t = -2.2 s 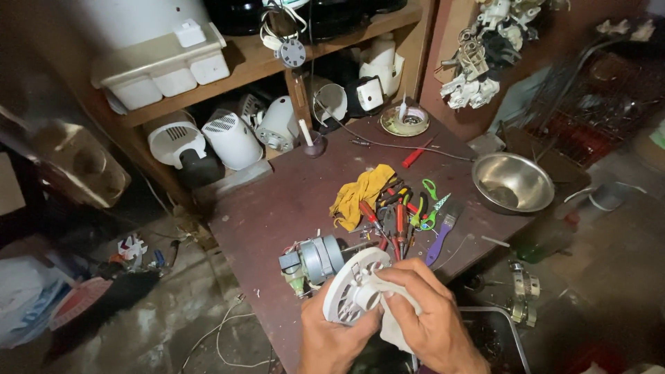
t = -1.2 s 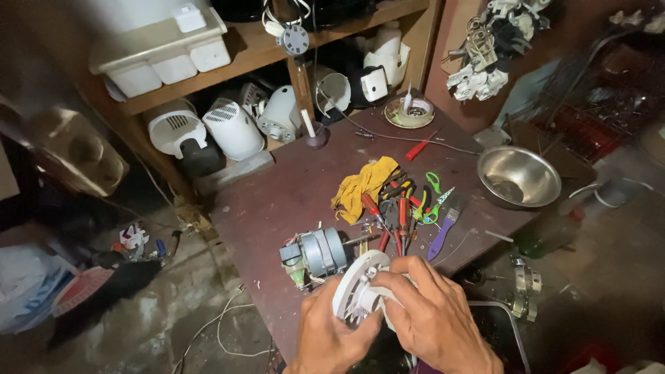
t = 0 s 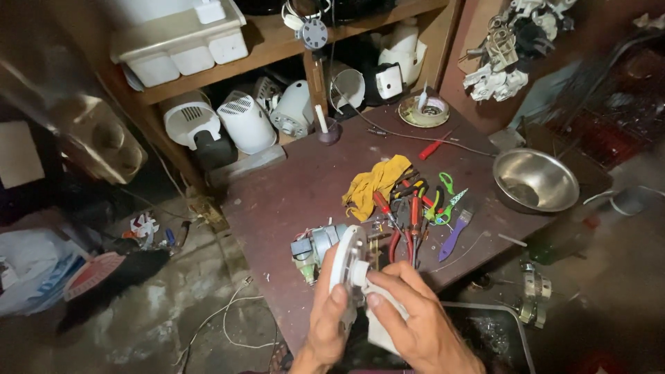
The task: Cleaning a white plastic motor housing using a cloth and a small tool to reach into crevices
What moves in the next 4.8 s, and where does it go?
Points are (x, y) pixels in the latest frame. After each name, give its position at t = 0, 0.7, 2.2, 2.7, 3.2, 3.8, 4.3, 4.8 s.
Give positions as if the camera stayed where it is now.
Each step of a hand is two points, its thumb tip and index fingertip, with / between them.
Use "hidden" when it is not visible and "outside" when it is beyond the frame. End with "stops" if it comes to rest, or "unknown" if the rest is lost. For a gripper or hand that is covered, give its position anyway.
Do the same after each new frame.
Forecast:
white plastic motor housing: (349, 270) (372, 274) (338, 270) (317, 276) (304, 280) (313, 282) (328, 281) (337, 276)
off-white cleaning cloth: (383, 317) (393, 315) (340, 323) (350, 323) (349, 313) (353, 323) (368, 337) (355, 339)
left hand: (342, 292)/(354, 239) (330, 330)/(374, 256) (313, 289)/(322, 233) (293, 296)/(291, 231) (275, 304)/(277, 235) (298, 312)/(287, 238) (306, 308)/(307, 235) (326, 297)/(327, 232)
right hand: (374, 298)/(364, 283) (382, 306)/(373, 280) (345, 328)/(337, 315) (345, 337)/(337, 320) (346, 324)/(339, 315) (355, 329)/(337, 309) (361, 335)/(343, 315) (348, 328)/(341, 315)

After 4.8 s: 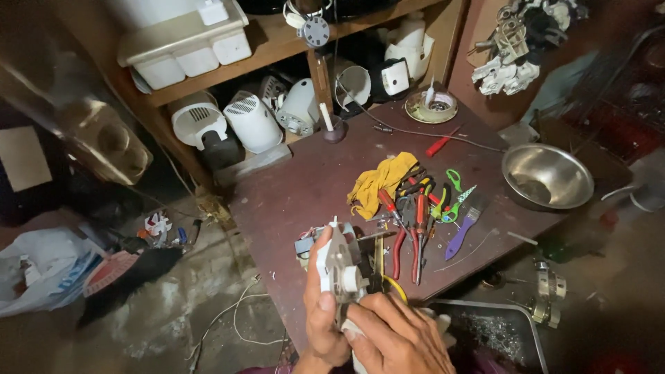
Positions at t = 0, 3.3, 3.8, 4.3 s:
white plastic motor housing: (340, 274) hidden (290, 306) (289, 264)
off-white cleaning cloth: (359, 338) (342, 291) (360, 302) (379, 291)
small red-handled screwdriver: (389, 205) (421, 308) (424, 304) (455, 314)
right hand: (351, 327)/(345, 314) (410, 269)/(405, 252) (442, 303)/(403, 265) (443, 284)/(435, 318)

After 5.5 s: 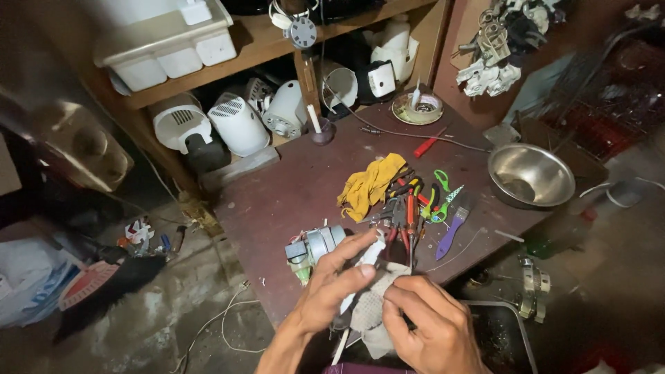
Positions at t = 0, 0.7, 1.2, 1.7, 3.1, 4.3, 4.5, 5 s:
white plastic motor housing: (363, 268) (344, 280) (370, 267) (340, 274) (362, 276) stops
off-white cleaning cloth: (374, 306) (374, 303) (379, 305) (373, 298) (376, 301) (370, 307) (365, 307) (367, 320)
left hand: (368, 272)/(379, 233) (347, 251)/(371, 254) (378, 268)/(375, 240) (332, 243)/(351, 270) (365, 262)/(367, 238) (358, 253)/(382, 262) (361, 253)/(375, 236) (370, 251)/(393, 261)
right hand: (390, 293)/(387, 295) (399, 293)/(392, 292) (390, 289)/(386, 289) (401, 283)/(393, 288) (387, 294)/(378, 292) (387, 301)/(374, 304) (373, 309)/(369, 300) (382, 311)/(375, 306)

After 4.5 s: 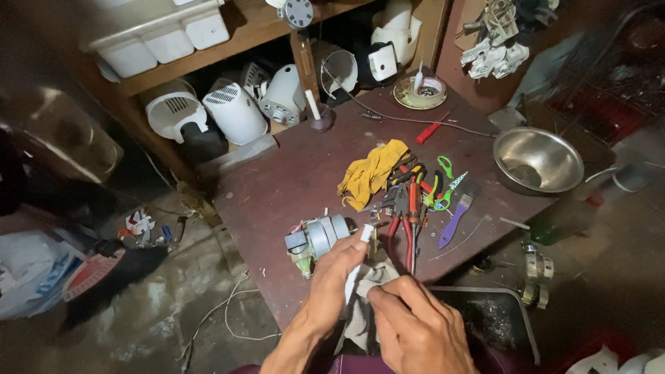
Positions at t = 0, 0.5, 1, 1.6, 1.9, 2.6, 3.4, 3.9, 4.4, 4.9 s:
white plastic motor housing: (359, 268) (361, 268) (344, 259) (355, 240) (375, 244) (361, 240) (347, 244) (356, 253) (357, 264) (354, 263)
off-white cleaning cloth: (366, 299) (368, 313) (420, 297) (367, 312) (376, 327) (380, 322) (368, 309) (377, 294) (371, 302) (368, 318)
small red-handled screwdriver: hidden hidden hidden (406, 299) (411, 304) (417, 308) hidden hidden (397, 293) hidden
left hand: (361, 245)/(377, 227) (371, 243)/(395, 252) (304, 227)/(366, 218) (334, 258)/(359, 195) (368, 279)/(378, 201) (344, 262)/(370, 204) (302, 237)/(361, 197) (325, 226)/(374, 216) (348, 230)/(372, 262) (339, 231)/(379, 237)
right hand: (374, 302)/(370, 292) (383, 303)/(376, 298) (430, 272)/(439, 250) (369, 287)/(364, 283) (375, 291)/(365, 289) (376, 298)/(364, 295) (382, 296)/(378, 294) (401, 285)/(385, 283) (390, 291)/(378, 290) (383, 298)/(380, 293)

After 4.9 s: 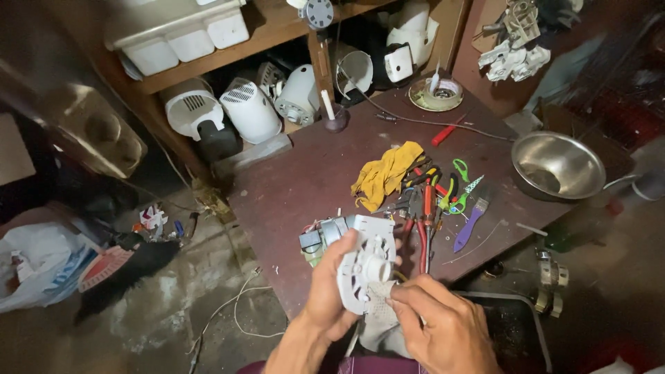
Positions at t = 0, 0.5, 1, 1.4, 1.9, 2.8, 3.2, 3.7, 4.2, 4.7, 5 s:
white plastic motor housing: (367, 265) (356, 258) (368, 268) (370, 266) (374, 270) (357, 265) (356, 267) (366, 278) (356, 272) (339, 260) (334, 261)
off-white cleaning cloth: (380, 320) (377, 311) (380, 318) (380, 321) (382, 333) (375, 320) (372, 323) (375, 328) (364, 314) stops
left hand: (353, 232)/(393, 240) (327, 224)/(380, 221) (359, 241)/(386, 254) (357, 241)/(391, 246) (361, 258)/(398, 254) (319, 244)/(381, 221) (316, 242)/(383, 226) (352, 250)/(392, 251) (347, 245)/(371, 264) (296, 245)/(354, 220) (290, 250)/(346, 220)
right hand: (396, 301)/(392, 295) (403, 307)/(389, 300) (401, 324)/(385, 308) (399, 319)/(388, 302) (400, 320)/(390, 308) (397, 318)/(385, 313) (390, 319)/(380, 316) (404, 318)/(384, 315) (399, 337)/(378, 321) (396, 313)/(377, 310) (387, 310)/(374, 313)

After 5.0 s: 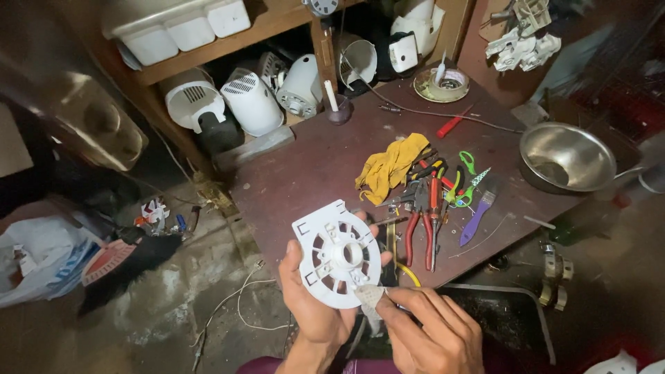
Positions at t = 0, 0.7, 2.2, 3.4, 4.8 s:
white plastic motor housing: (338, 255) (345, 259) (349, 263) (377, 287) (371, 286)
off-white cleaning cloth: (371, 303) (390, 313) (397, 299) (396, 321) (400, 317)
left hand: (293, 244)/(350, 213) (308, 243)/(360, 212) (320, 230)/(368, 226) (357, 279)/(400, 247) (344, 275)/(399, 251)
right hand: (392, 303)/(379, 306) (406, 295)/(402, 292) (419, 291)/(413, 287) (411, 315)/(402, 298) (414, 299)/(406, 294)

